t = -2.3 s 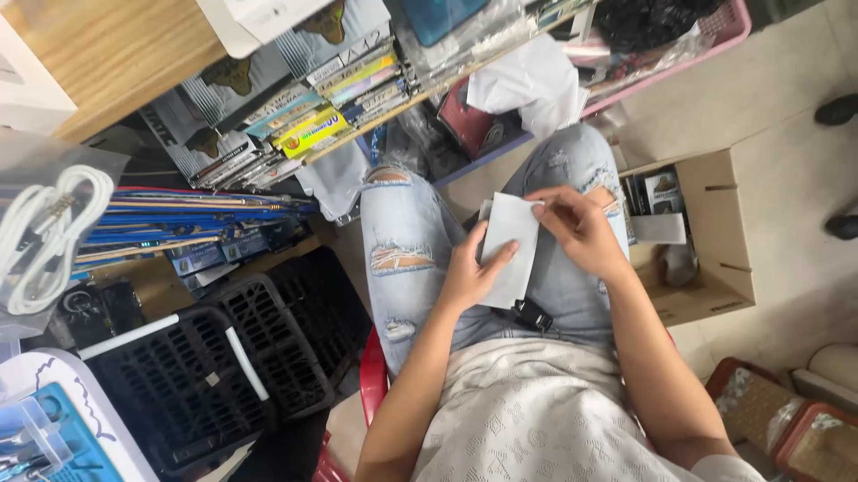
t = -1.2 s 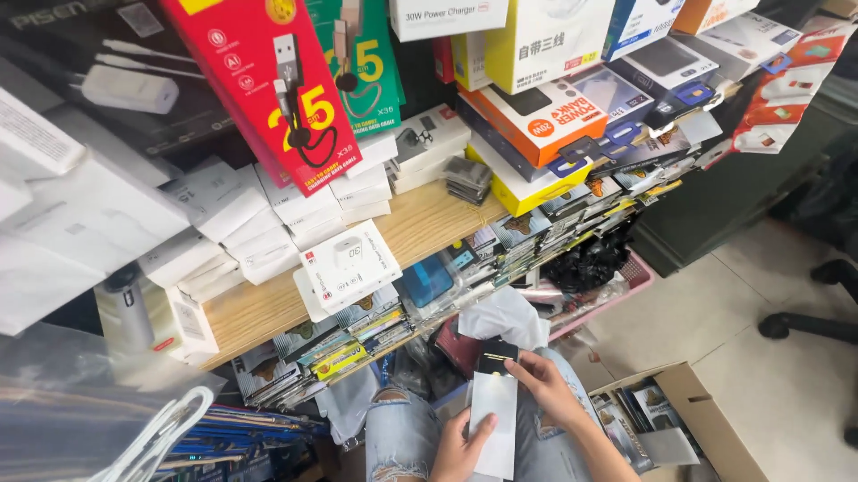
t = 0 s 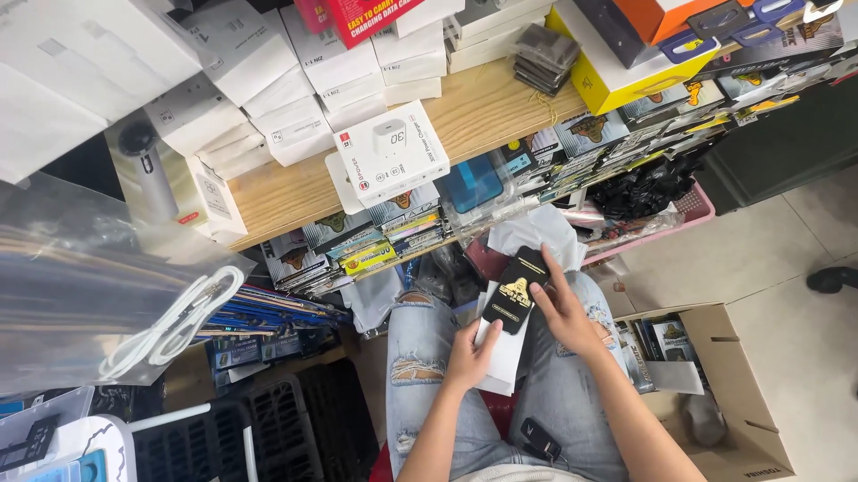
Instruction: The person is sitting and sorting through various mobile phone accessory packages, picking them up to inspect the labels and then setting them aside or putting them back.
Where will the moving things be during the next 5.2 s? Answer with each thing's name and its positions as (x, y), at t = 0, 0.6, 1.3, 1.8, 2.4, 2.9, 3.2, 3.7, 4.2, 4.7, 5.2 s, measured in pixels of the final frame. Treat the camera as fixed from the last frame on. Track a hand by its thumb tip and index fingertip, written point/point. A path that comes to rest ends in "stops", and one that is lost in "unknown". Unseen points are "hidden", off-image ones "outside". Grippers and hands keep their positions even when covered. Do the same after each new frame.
black screen protector with gold logo: (515, 289) (512, 282) (512, 284) (522, 293) (523, 287) (522, 295) (505, 280) (519, 289) (498, 275) (502, 278) (515, 287)
left hand: (509, 318)/(504, 344) (499, 314)/(500, 335) (496, 317)/(498, 340) (512, 320)/(508, 342) (505, 318)/(503, 341) (509, 325)/(507, 345) (492, 314)/(494, 333) (510, 320)/(508, 338) (488, 308)/(493, 327) (494, 311)/(499, 329) (503, 317)/(505, 338)
right hand: (530, 288)/(538, 245) (514, 315)/(494, 292) (509, 336)/(486, 312) (538, 287)/(546, 246) (505, 335)/(486, 316) (529, 297)/(536, 252) (503, 337)/(485, 311) (539, 291)/(544, 250) (507, 324)/(492, 299) (519, 315)/(504, 294) (507, 318)/(499, 284)

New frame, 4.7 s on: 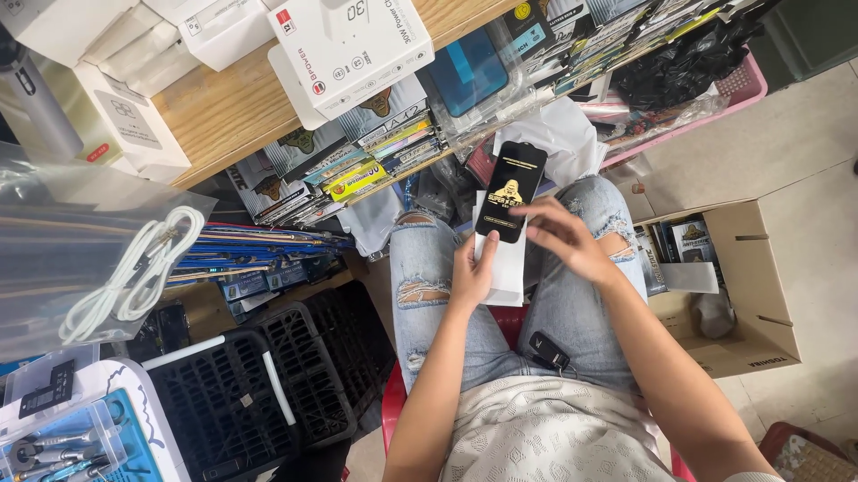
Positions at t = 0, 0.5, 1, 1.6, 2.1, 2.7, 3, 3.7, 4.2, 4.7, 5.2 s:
black screen protector with gold logo: (511, 193) (526, 202) (536, 207) (530, 200) (535, 204) (528, 210) (566, 181) (550, 188) (543, 198) (528, 208) hidden
left hand: (503, 230)/(509, 249) (513, 237)/(515, 258) (522, 240)/(519, 260) (508, 240)/(509, 262) (519, 238)/(518, 261) (507, 233)/(519, 250) (499, 236)/(508, 237) (509, 239)/(513, 236) (515, 239)/(520, 232) (510, 238)/(515, 236) (501, 234)/(509, 234)
right hand: (530, 233)/(513, 211) (517, 237)/(507, 199) (548, 207)/(546, 166) (514, 254)/(493, 233) (549, 202)/(593, 147) (530, 214)/(526, 196) (576, 184)/(583, 160) (558, 193)/(565, 169) (546, 208)/(566, 161) (543, 215)/(546, 180) (527, 232)/(517, 219)

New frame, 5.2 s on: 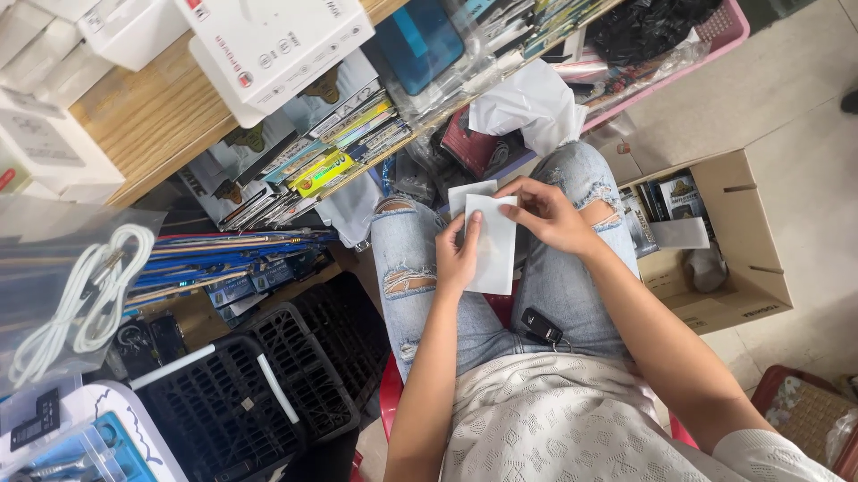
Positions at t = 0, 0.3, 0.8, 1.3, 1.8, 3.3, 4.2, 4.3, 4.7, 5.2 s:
white paper sleeve: (489, 244) (511, 230) (704, 223) (678, 236) stops
white paper sleeve: (461, 197) (474, 202) (493, 232) (500, 232) (498, 232) (496, 238) (493, 234) (484, 234) (488, 247) (487, 249)
black screen protector with gold logo: hidden hidden hidden hidden hidden hidden (546, 163) (555, 155) (520, 182) (507, 185)
left hand: (480, 214)/(489, 213) (468, 211)/(487, 212) (482, 212)/(503, 216) (489, 211)/(510, 216) (490, 212)/(508, 215) (491, 229)/(494, 225) (490, 226)/(488, 222) (482, 223)/(479, 219) stops
right hand: (506, 209)/(495, 196) (538, 198)/(537, 180) (742, 229)/(747, 228) (692, 255)/(696, 254) (698, 257)/(713, 252) (512, 175)/(507, 187) (569, 140)/(549, 137) (593, 127)/(561, 112) (538, 156)/(528, 155) (521, 180)/(520, 130)

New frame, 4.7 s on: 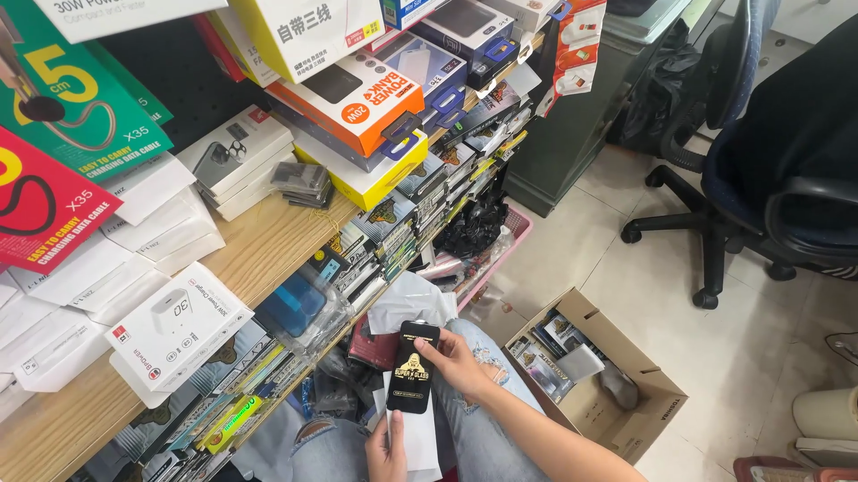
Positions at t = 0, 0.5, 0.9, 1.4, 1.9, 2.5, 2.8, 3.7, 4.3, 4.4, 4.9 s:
white paper sleeve: (416, 436) (413, 438) (410, 441) (414, 437) (403, 426) (412, 443) (398, 438) (390, 436) (415, 430) stops
black screen protector with gold logo: (413, 367) (406, 372) (394, 369) (411, 371) (399, 364) (403, 368) (378, 369) (371, 366) (412, 365) (412, 365) (427, 347)
white paper sleeve: (379, 400) (373, 402) (366, 406) hidden hidden hidden (355, 412) (346, 410) (378, 402) stops
left hand: (397, 414)/(405, 412) (397, 415)/(401, 410) (389, 416)/(391, 405) (398, 414)/(395, 417) (394, 401)/(389, 396) (390, 418)/(395, 417) (378, 414)/(386, 411) (371, 409)/(384, 409) (404, 412)/(411, 416) (405, 407)/(413, 407) (392, 410)/(402, 406)
right hand: (418, 343)/(413, 343) (405, 366)/(394, 330) (401, 431)/(372, 416) (420, 357)/(417, 319) (412, 414)/(390, 406) (408, 388)/(396, 357) (396, 439)/(370, 417) (400, 421)/(380, 409) (417, 364)/(410, 344) (413, 363)/(410, 353) (429, 347)/(427, 340)

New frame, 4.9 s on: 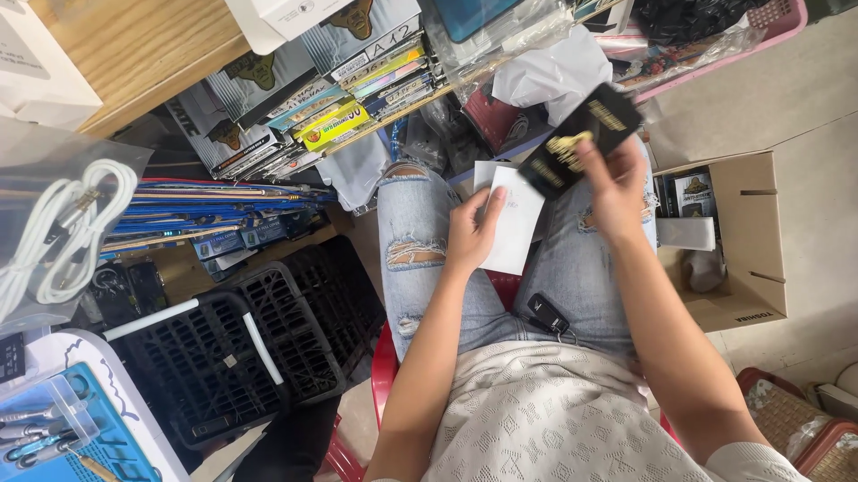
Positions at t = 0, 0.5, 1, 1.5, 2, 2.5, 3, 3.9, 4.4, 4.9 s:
white paper sleeve: (511, 221) (519, 227) (516, 228) (517, 229) (503, 224) (713, 138) (690, 235) stops
black screen protector with gold logo: (579, 142) (583, 130) (569, 146) (547, 159) hidden hidden hidden hidden hidden hidden
white paper sleeve: (483, 175) (494, 177) (491, 177) (494, 177) (479, 172) (501, 210) (515, 214) (522, 212) (510, 217) (522, 218)
left hand: (504, 194)/(512, 194) (519, 198)/(522, 199) (513, 195)/(519, 196) (517, 199)/(522, 200) (498, 189)/(507, 187) (491, 187)/(512, 190) (509, 189)/(528, 192) (522, 197)/(517, 169) (521, 209)/(499, 171) (531, 212)/(524, 212)
right hand: (582, 143)/(584, 133) (587, 138)/(597, 126) (568, 148)/(570, 137) (546, 167)/(565, 111) (518, 203)/(514, 177) (766, 148)/(769, 145) (716, 248)/(718, 248) (718, 194)/(725, 188) (527, 166)/(521, 167) (565, 145)/(565, 145)

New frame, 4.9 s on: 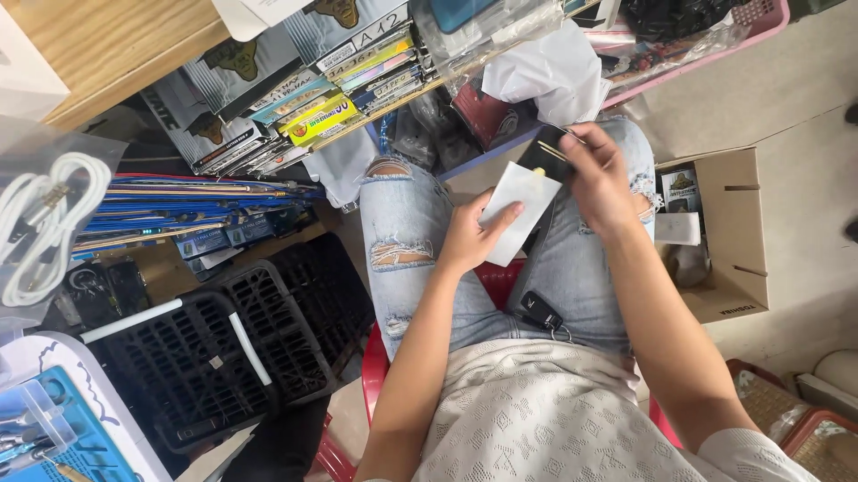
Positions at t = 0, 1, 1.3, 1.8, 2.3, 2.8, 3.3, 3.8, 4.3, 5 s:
white paper sleeve: (516, 213) (499, 222) (498, 219) (495, 215) (484, 210) (487, 213) (486, 207) (491, 208) (495, 212) (503, 213)
black screen protector with gold logo: (546, 155) (535, 153) (529, 150) (526, 149) (509, 137) (512, 139) (507, 136) (515, 138) (526, 146) (532, 149)
left hand: (526, 206)/(519, 206) (498, 202)/(502, 188) (499, 196)/(499, 190) (501, 191)/(500, 186) (481, 183)/(483, 176) (487, 184)/(487, 178) (483, 181)/(484, 173) (490, 181)/(491, 177) (497, 184)/(498, 183) (508, 186)/(508, 187)
right hand: (560, 139)/(560, 139) (550, 137)/(577, 91) (517, 172)/(511, 126) (541, 154)/(540, 109) (501, 212)/(478, 184) (521, 168)/(516, 123) (523, 168)/(508, 138) (508, 206)/(484, 171) (539, 146)/(567, 81) (537, 148)/(557, 90)

